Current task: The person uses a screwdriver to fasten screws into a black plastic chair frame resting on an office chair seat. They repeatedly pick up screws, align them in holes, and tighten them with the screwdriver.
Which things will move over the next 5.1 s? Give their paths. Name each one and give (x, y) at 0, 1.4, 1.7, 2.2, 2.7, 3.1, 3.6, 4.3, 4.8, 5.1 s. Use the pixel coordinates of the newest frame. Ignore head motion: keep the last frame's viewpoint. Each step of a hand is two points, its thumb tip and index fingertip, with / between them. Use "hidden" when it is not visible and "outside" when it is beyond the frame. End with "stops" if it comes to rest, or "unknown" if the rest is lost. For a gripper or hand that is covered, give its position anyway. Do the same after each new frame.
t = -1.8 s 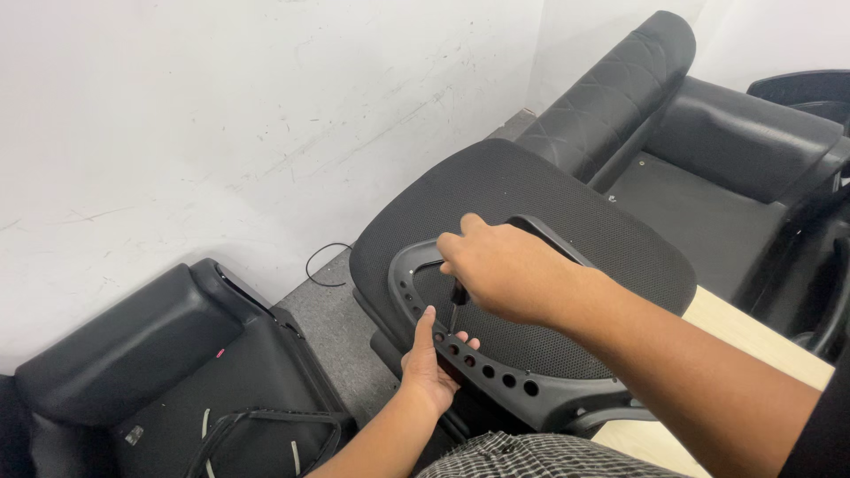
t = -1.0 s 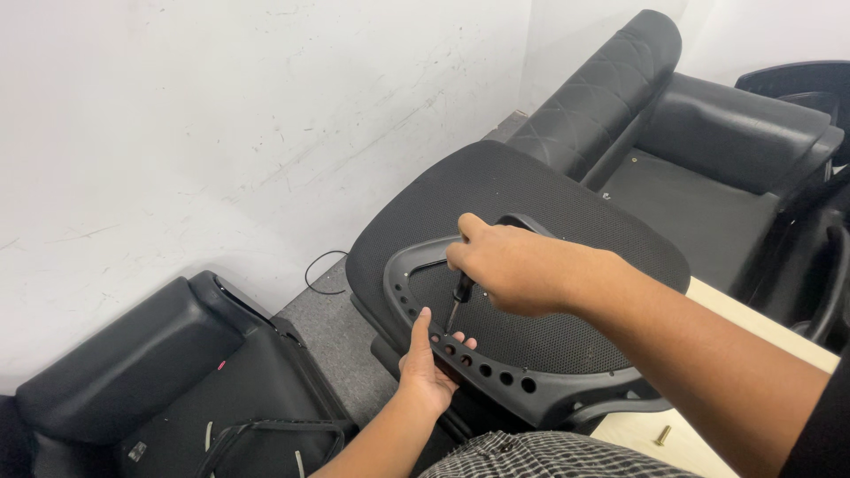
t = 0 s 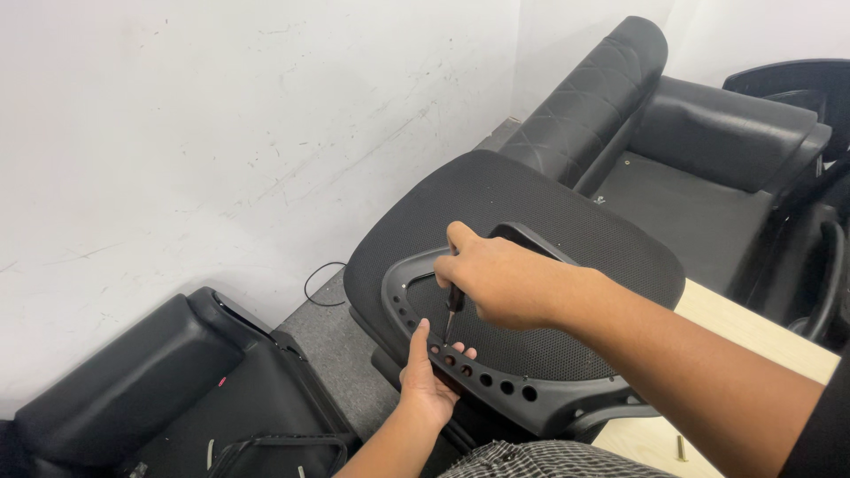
black-handled screwdriver: (456, 300) (451, 305) (449, 306) (456, 303) (454, 301) (454, 308) (460, 308) (442, 319) (443, 313) (445, 312)
left hand: (423, 319)/(447, 344) (427, 321)/(445, 344) (428, 320)/(446, 345) (432, 324)/(442, 348) (433, 326)/(441, 348) (437, 331)/(441, 347) stops
right hand: (482, 289)/(457, 281) (465, 289)/(447, 276) (431, 283)/(449, 273) (463, 287)/(462, 277) (481, 288)/(453, 270) (435, 278)/(461, 269) (450, 282)/(471, 280) (427, 295)/(446, 282) (425, 292)/(449, 280) (461, 294)/(454, 287)

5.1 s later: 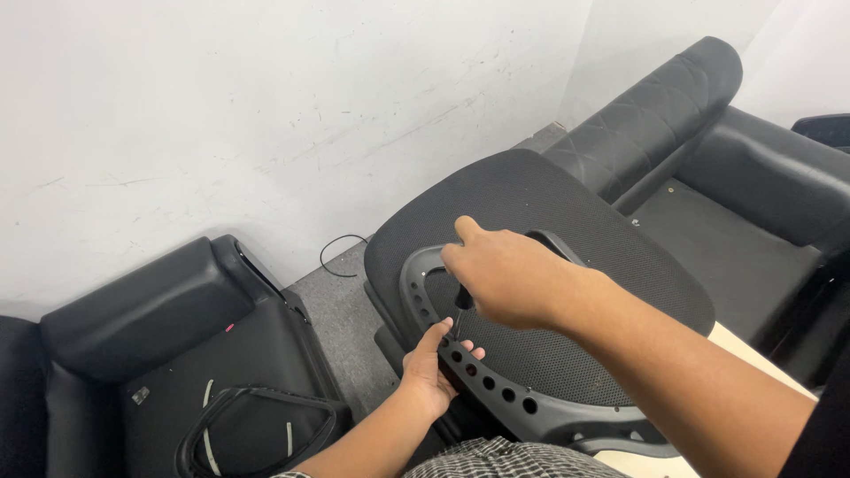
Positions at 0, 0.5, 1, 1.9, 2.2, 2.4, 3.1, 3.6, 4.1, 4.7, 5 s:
right hand: (483, 284)/(477, 276) (490, 285)/(465, 278) (501, 284)/(474, 271) (457, 269)/(475, 258) (478, 301)/(464, 281) (477, 301)/(456, 282) (494, 269)/(486, 259) (484, 289)/(465, 276) (477, 281)/(465, 285) (473, 268)/(494, 270) (494, 273)/(484, 260)

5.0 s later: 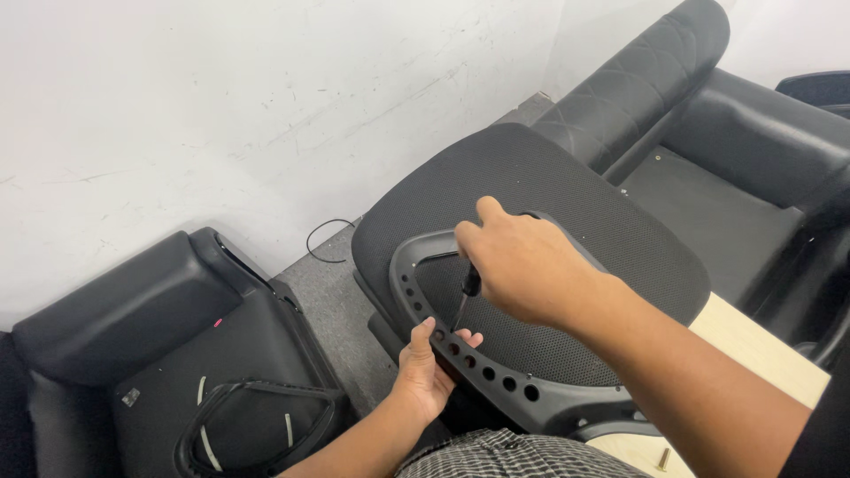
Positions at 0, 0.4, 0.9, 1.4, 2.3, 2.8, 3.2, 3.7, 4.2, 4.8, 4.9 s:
black-handled screwdriver: (471, 281) (474, 283) (459, 300) (460, 302) (464, 292) (472, 294) (471, 295) (465, 300) (477, 293) stops
left hand: (433, 313)/(452, 331) (441, 312)/(449, 328) (423, 308)/(447, 331) (425, 309)/(450, 332) (432, 312)/(453, 333) (438, 314)/(455, 331) (436, 314)/(446, 334) (441, 315)/(447, 332) (444, 315)/(445, 333) (443, 316)/(445, 333) (447, 329)/(450, 332)
right hand: (490, 266)/(479, 252) (497, 268)/(487, 256) (488, 278)/(461, 268) (462, 274)/(467, 269) (488, 286)/(460, 264) (491, 286)/(488, 270) (494, 291)/(489, 271) (464, 280)/(473, 270) (481, 280)/(479, 263) (479, 286)/(473, 270) (480, 282)/(478, 270)

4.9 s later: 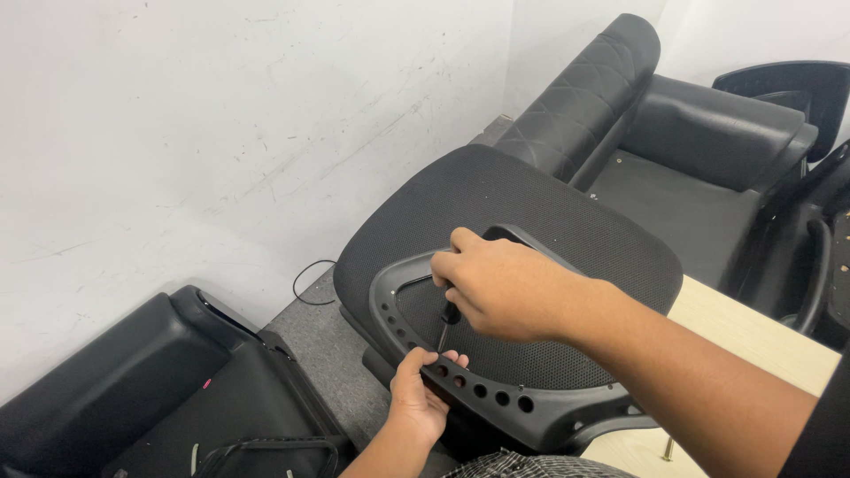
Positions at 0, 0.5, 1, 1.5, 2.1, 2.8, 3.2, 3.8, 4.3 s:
black-handled screwdriver: (450, 312) (506, 253) (537, 266) (547, 272) (530, 286) stops
black plastic chair frame with holes: (470, 386) (450, 340) (451, 337) (446, 330) (444, 331) (447, 321) (448, 321) (441, 326) (441, 326)
left hand: (433, 350)/(437, 352) (421, 294)/(428, 304) (421, 283)/(427, 306) (437, 315)/(419, 321) (472, 369)/(406, 330) (460, 330)/(445, 349) (463, 325)/(440, 346) (468, 302)/(465, 300) (471, 306)/(471, 299)
right hand: (451, 299)/(448, 287) (531, 235)/(526, 227) (584, 254)/(569, 255) (572, 293)/(577, 289) (539, 329)/(536, 315) (476, 307)/(481, 299) (480, 300)/(484, 297) (537, 317)/(534, 298) (539, 321)/(531, 308)

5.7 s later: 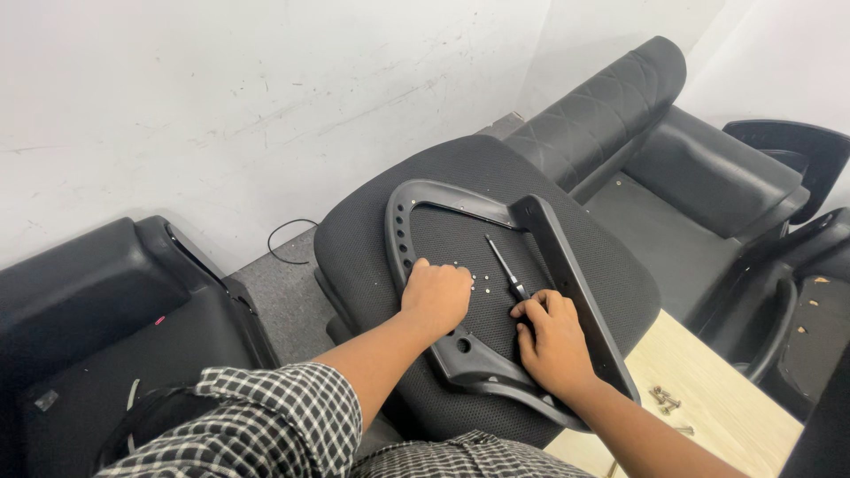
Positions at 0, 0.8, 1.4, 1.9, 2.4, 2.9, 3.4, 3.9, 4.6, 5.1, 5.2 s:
black-handled screwdriver: (519, 291) (516, 305) (533, 258) (524, 270) (523, 278) (521, 283) (531, 287) (531, 280) (557, 289) (568, 284) (570, 282)
small screw: hidden (469, 292) (424, 260) (431, 254) (433, 267) (431, 274) (440, 290) (459, 294) (469, 302) (478, 292) (478, 291)
left hand: (461, 289)/(458, 290) (462, 295)/(469, 294) (423, 262)/(421, 252) (421, 261)/(421, 250) (426, 269)/(427, 261) (424, 274)/(426, 269) (433, 292)/(435, 286) (451, 294)/(450, 285) (447, 328)/(427, 340) (415, 287)/(417, 307) (409, 285)/(415, 302)
right hand: (522, 329)/(518, 315) (521, 337)/(522, 319) (569, 266)/(585, 245) (560, 264)/(571, 243) (558, 266)/(564, 253) (555, 282)/(563, 267) (569, 249)/(569, 256) (567, 260)/(569, 259) (597, 270)/(603, 268) (613, 264)/(617, 261) (616, 262)/(620, 260)

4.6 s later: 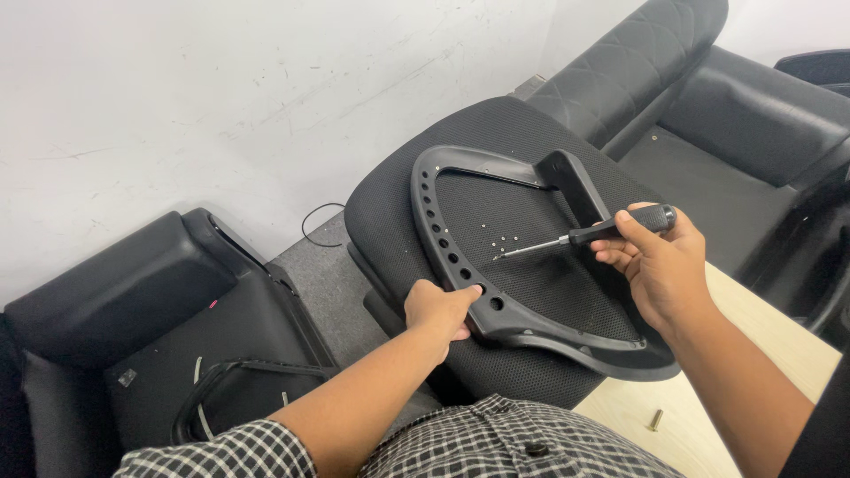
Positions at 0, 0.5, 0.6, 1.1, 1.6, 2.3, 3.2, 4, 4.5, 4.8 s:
black-handled screwdriver: (582, 235) (593, 229) (595, 227) (571, 232) (538, 241) (535, 240) (527, 240) (528, 240) (524, 241) (518, 243)
black plastic chair frame with holes: (458, 267) (450, 259) (446, 259) stops
small screw: (495, 259) (503, 249) (503, 248) (490, 260) (471, 270) stops
left hand: (475, 287)/(457, 301) (441, 251)/(446, 273) (435, 250)/(443, 268) (434, 249)/(439, 268) (434, 249)/(443, 269) (435, 250)/(442, 269) (462, 271)/(445, 269) stops
right hand: (623, 213)/(629, 212) (640, 206)/(644, 203) (643, 203)/(647, 201) (611, 208)/(618, 199) (562, 226)/(572, 205) (556, 226)/(566, 206) (543, 229)/(557, 206) (542, 232)/(556, 208) (536, 228)/(556, 207) (524, 230)/(546, 209)

